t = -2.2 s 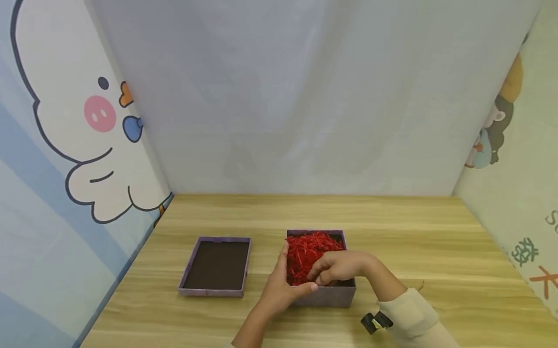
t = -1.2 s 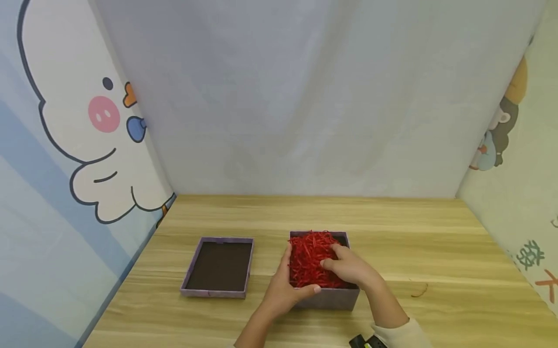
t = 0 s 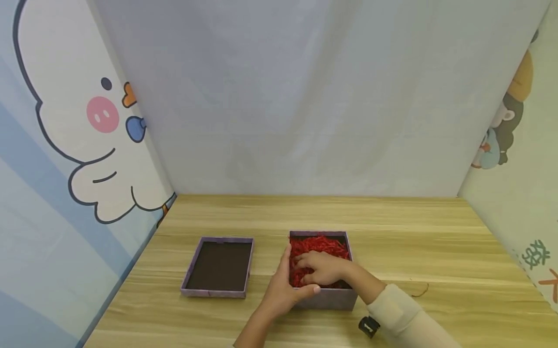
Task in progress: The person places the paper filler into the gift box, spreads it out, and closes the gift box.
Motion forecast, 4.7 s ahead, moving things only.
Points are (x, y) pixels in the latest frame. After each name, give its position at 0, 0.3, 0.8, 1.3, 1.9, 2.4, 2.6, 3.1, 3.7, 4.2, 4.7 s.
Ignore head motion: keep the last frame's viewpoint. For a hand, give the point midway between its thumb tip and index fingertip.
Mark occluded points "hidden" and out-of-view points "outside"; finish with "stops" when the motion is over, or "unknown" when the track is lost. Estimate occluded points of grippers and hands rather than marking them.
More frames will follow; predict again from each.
red shredded paper filler: (319, 248) (320, 246) (321, 265) (322, 266) (321, 268) (330, 256) stops
purple gift box lid with ribbon bow: (220, 267) (220, 267) (220, 267) (220, 267) (220, 267) (220, 267) (220, 267) (224, 266) (222, 267) (231, 264) (258, 252)
left hand: (298, 256) (298, 256) (298, 255) (298, 256) (298, 257) (274, 260) (257, 260) (210, 256) (200, 264) (207, 267) (233, 257)
right hand: (294, 270) (293, 266) (296, 237) (290, 243) (292, 241) (289, 242) (274, 248) (245, 263) (241, 267) (255, 267) (283, 258)

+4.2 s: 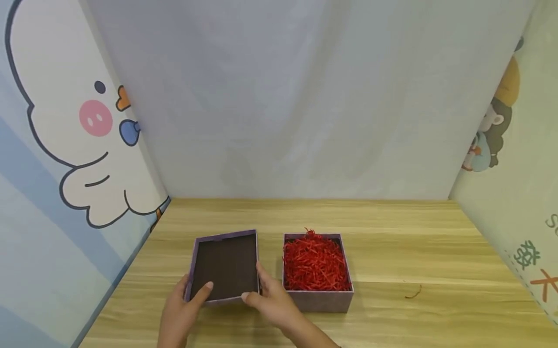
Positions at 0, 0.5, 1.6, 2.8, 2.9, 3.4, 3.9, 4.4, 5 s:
purple gift box lid with ribbon bow: (225, 267) (252, 255) (314, 237) (319, 242) (316, 245) (318, 250) (317, 259) stops
left hand: (200, 270) (227, 260) (281, 241) (286, 242) (285, 241) (291, 252) (291, 263) stops
right hand: (249, 270) (277, 261) (337, 242) (343, 238) (343, 240) (334, 251) (331, 260) (329, 258) (326, 258)

